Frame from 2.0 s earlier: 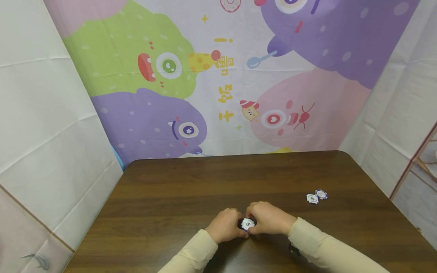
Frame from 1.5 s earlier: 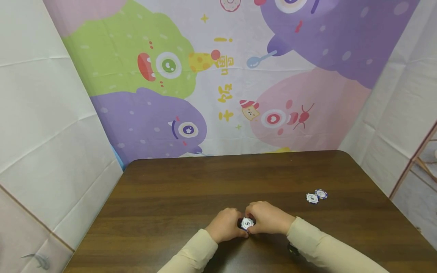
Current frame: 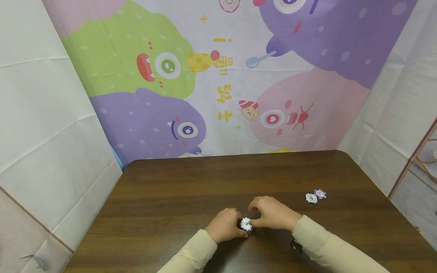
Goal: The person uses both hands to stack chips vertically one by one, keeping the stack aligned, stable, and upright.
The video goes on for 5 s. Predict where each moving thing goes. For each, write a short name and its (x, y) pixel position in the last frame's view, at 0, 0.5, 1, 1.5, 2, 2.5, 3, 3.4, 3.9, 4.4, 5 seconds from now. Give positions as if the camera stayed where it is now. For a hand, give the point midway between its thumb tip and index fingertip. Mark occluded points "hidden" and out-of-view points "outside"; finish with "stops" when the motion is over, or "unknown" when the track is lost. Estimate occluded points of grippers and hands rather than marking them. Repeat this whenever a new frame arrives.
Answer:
white poker chip marked 5: (311, 198) (311, 198) (311, 198) (311, 198) (311, 198) (311, 197) (310, 198) (310, 198) (310, 196) (298, 195) (276, 203)
right hand: (246, 212) (265, 197) (287, 187) (304, 187) (305, 194) (304, 193) (305, 197) (305, 199) (304, 196) (292, 194) (272, 201)

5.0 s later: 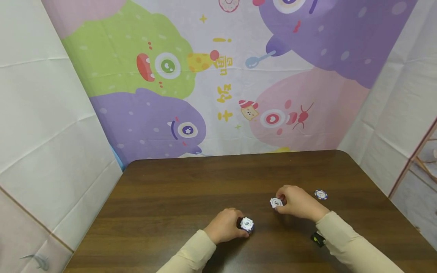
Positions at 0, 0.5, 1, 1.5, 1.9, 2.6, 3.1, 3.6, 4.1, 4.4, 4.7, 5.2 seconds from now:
white poker chip marked 5: (276, 202) (260, 212) (252, 217) (249, 220) stops
right hand: (272, 201) (257, 209) (249, 214) (247, 216) (245, 219) (244, 219) (244, 219) (251, 207) (269, 193) (283, 185) (293, 183) (306, 183)

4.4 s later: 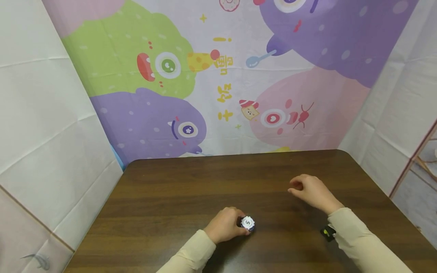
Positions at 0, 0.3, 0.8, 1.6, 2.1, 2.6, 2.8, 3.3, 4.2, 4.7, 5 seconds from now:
blue-edged poker chip: (321, 195) (321, 195) (321, 195) (319, 193) (319, 193) (318, 194) (314, 192) (299, 187) (265, 199) (254, 210) (250, 215)
right hand: (284, 185) (293, 182) (307, 182) (312, 192) (312, 193) (311, 193) (308, 191) (293, 186) (260, 197) (249, 208) (246, 212)

